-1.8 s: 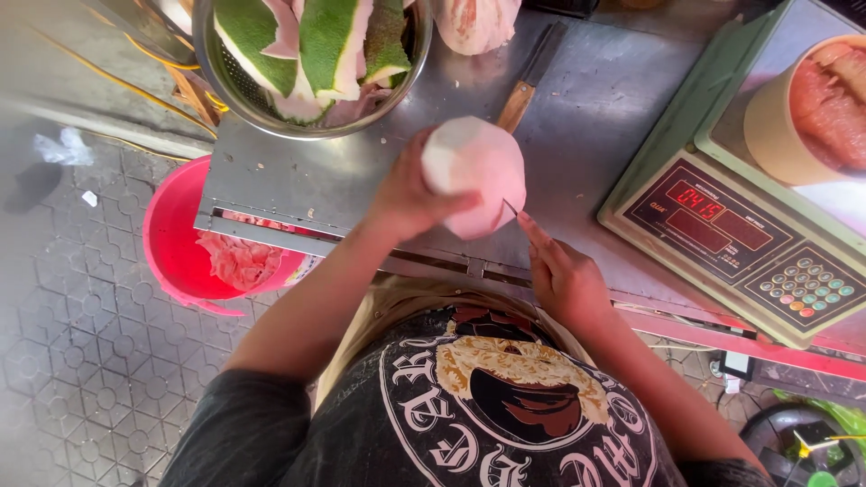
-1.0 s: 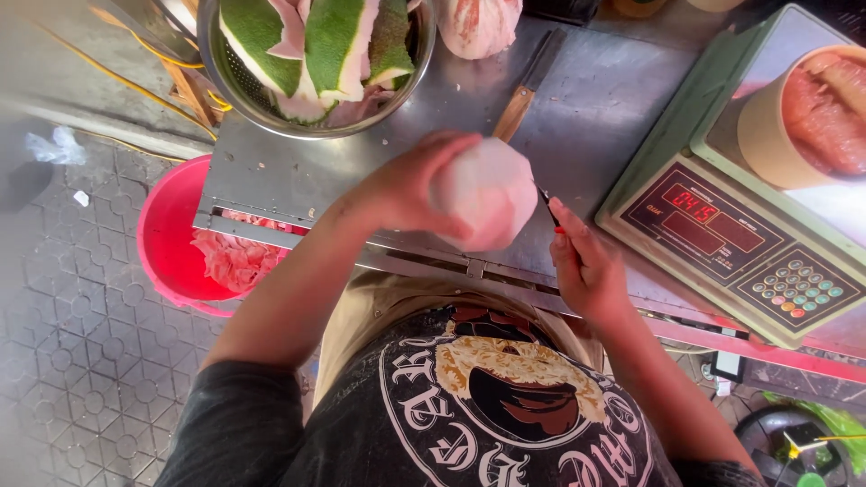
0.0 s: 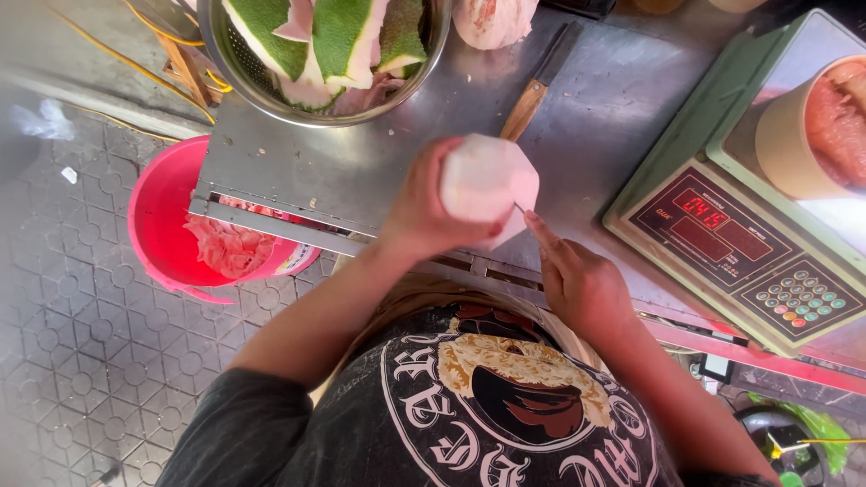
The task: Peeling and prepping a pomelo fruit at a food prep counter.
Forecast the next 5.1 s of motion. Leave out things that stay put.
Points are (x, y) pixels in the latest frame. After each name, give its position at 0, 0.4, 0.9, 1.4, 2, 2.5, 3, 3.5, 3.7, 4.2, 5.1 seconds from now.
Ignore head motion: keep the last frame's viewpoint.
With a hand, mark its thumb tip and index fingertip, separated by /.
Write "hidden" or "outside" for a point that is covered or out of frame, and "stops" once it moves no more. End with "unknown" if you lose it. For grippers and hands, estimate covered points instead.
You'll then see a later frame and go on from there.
pomelo with pale pink pith: (487, 188) (466, 154) (452, 134) (500, 195) (499, 204) (469, 168) (454, 148) (460, 166) (478, 177) (500, 238) (505, 238)
red-handled paring knife: (532, 226) (518, 197) (517, 223) (549, 215) (531, 220) (522, 206) (508, 219) (539, 220) (551, 225) (569, 220) (576, 221)
left hand: (495, 225)/(455, 138) (456, 141)/(457, 118) (424, 102)/(439, 118) (471, 237)/(498, 141) (515, 264)/(480, 166) (472, 174)/(431, 113) (423, 114)/(438, 123) (441, 150)/(447, 133) (466, 178)/(438, 125) (487, 275)/(521, 187) (489, 278)/(520, 192)
right hand: (547, 257)/(531, 216) (521, 219)/(517, 186) (517, 236)/(513, 202) (560, 240)/(553, 203) (547, 247)/(532, 211) (529, 230)/(523, 195) (509, 234)/(504, 202) (534, 234)/(544, 203) (541, 235)/(566, 198) (556, 232)/(552, 201) (564, 232)/(562, 205)

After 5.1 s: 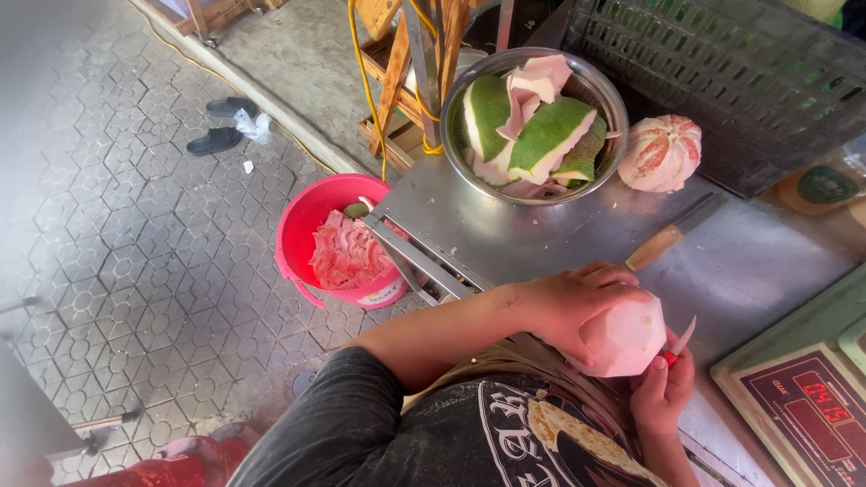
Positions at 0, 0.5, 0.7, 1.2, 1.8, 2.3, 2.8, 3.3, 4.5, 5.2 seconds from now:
pomelo with pale pink pith: (617, 333) (618, 335) (622, 338) (620, 328) (617, 300) (618, 285) (621, 283) (626, 284) (624, 254) (622, 290)
red-handled paring knife: (674, 352) (673, 354) (678, 356) (692, 368) (682, 339) (681, 317) (648, 308) (645, 304) (659, 309) (686, 361)
left hand: (585, 363)/(648, 298) (587, 361)/(651, 302) (589, 359)/(662, 305) (586, 369)/(627, 291) (594, 350)/(601, 249) (595, 335)/(614, 235) (600, 336)/(619, 233) (603, 331)/(621, 233) (629, 243)/(614, 239) (603, 298)/(634, 230)
right hand: (660, 356)/(662, 332) (660, 357)/(663, 330) (662, 361)/(664, 332) (650, 365)/(678, 339) (630, 334)/(665, 305) (667, 322)/(690, 309) (649, 348)/(656, 304) (645, 342)/(652, 301) (650, 336)/(664, 306) (680, 380)/(695, 349)

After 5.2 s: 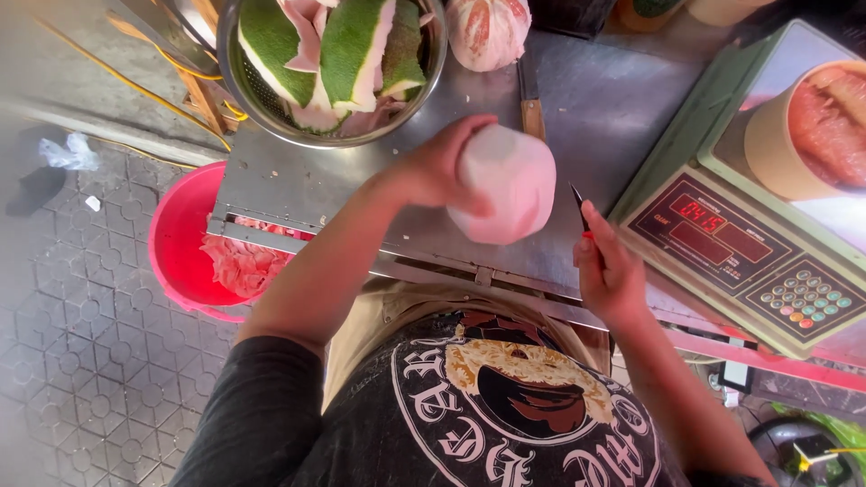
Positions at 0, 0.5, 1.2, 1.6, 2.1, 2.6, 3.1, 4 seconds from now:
pomelo with pale pink pith: (502, 184) (510, 202) (510, 174) (477, 135) (510, 175) (513, 236) (537, 257) (552, 262)
red-handled paring knife: (585, 223) (538, 223) (544, 205) (525, 183) (590, 204) (579, 219) (603, 260) (584, 286)
left hand: (487, 202)/(488, 116) (499, 264)/(494, 151) (516, 206)/(481, 112) (472, 112)/(460, 111) (510, 204)/(457, 121) (514, 291)/(486, 184) (535, 313)/(565, 217) (550, 301)/(590, 225)
right hand: (586, 243)/(587, 209) (554, 261)/(545, 221) (549, 239)/(546, 197) (527, 212)/(528, 176) (577, 216)/(575, 197) (563, 227)/(560, 212) (608, 270)/(605, 260) (627, 300)/(560, 253)

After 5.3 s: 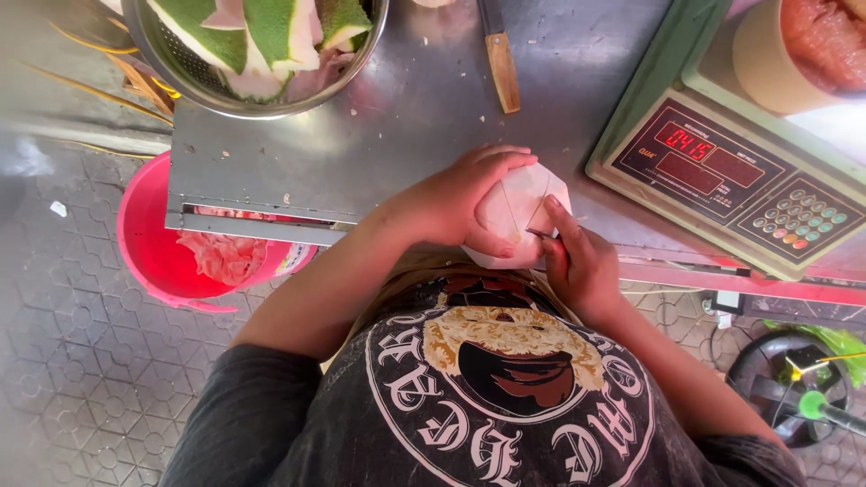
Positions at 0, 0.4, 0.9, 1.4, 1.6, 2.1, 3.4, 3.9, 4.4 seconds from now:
pomelo with pale pink pith: (516, 215) (513, 222) (515, 219) (521, 220) (518, 215) (521, 209) (496, 195) (486, 202) (486, 197)
red-handled paring knife: (547, 235) (537, 236) (535, 226) (540, 236) (536, 233) (541, 222) (493, 136) stops
left hand: (506, 250)/(530, 155) (498, 256)/(554, 170) (506, 251)/(551, 162) (510, 251)/(551, 167) (511, 248)/(541, 160) (518, 241)/(526, 148) (493, 218)/(477, 156) (476, 188)/(469, 163) (473, 195)/(468, 137)
right hand: (548, 239)/(552, 201) (556, 265)/(518, 203) (564, 238)/(532, 196) (550, 238)/(543, 202) (544, 233)/(543, 196) (547, 220)/(541, 183) (494, 224)/(518, 144) (463, 245)/(502, 148) (453, 208)/(492, 137)

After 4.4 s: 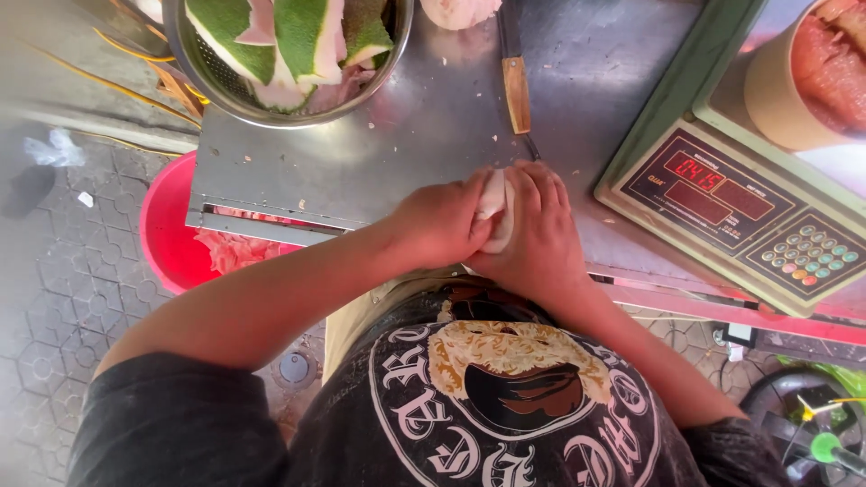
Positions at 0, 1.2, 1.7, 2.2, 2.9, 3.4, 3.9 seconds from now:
pomelo with pale pink pith: (503, 223) (499, 232) (519, 244) (545, 260) (530, 249) (492, 226) (508, 239)
strip of pink pith: hidden (474, 174) (458, 182) (396, 185) outside (276, 65) (276, 65)
left hand: (490, 220)/(488, 164) (476, 174)/(471, 184) (445, 171)/(433, 163) (365, 181)/(356, 172) (277, 78)/(254, 0) (479, 240)/(499, 164) (500, 239)/(510, 181)
right hand: (470, 232)/(512, 168) (487, 253)/(516, 193) (521, 281)/(559, 224) (555, 311)/(595, 251) (534, 285)/(576, 219) (476, 267)/(535, 158) (567, 171)/(579, 144)

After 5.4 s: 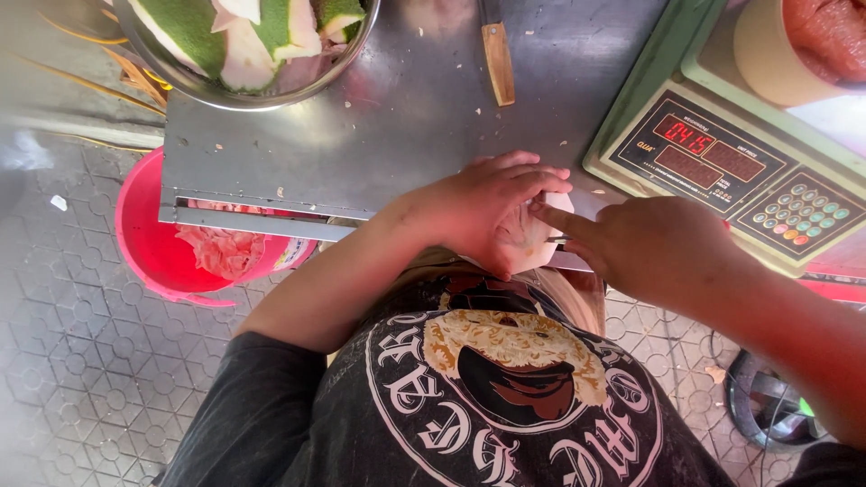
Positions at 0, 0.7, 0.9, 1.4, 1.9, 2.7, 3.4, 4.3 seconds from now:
pomelo with pale pink pith: (522, 227) (522, 224) (521, 223) (515, 230) (512, 220) (495, 210) (474, 207) (501, 222)
red-handled paring knife: (563, 239) (558, 238) (558, 233) (553, 235) (549, 217) (537, 140) (549, 140) (549, 140)
strip of pink pith: hidden hidden hidden hidden hidden hidden (448, 143) (410, 109)
left hand: (525, 264)/(563, 185) (520, 271)/(555, 183) (524, 257)/(550, 172) (511, 267)/(551, 181) (524, 252)/(541, 166) (500, 211)/(477, 143) (444, 148)/(442, 148) (397, 130)/(387, 83)
right hand: (575, 268)/(537, 208) (558, 243)/(558, 211) (559, 238)/(556, 205) (550, 240)/(533, 203) (546, 217)/(542, 182) (540, 204)/(547, 162) (464, 253)/(512, 154) (489, 258)/(547, 162)

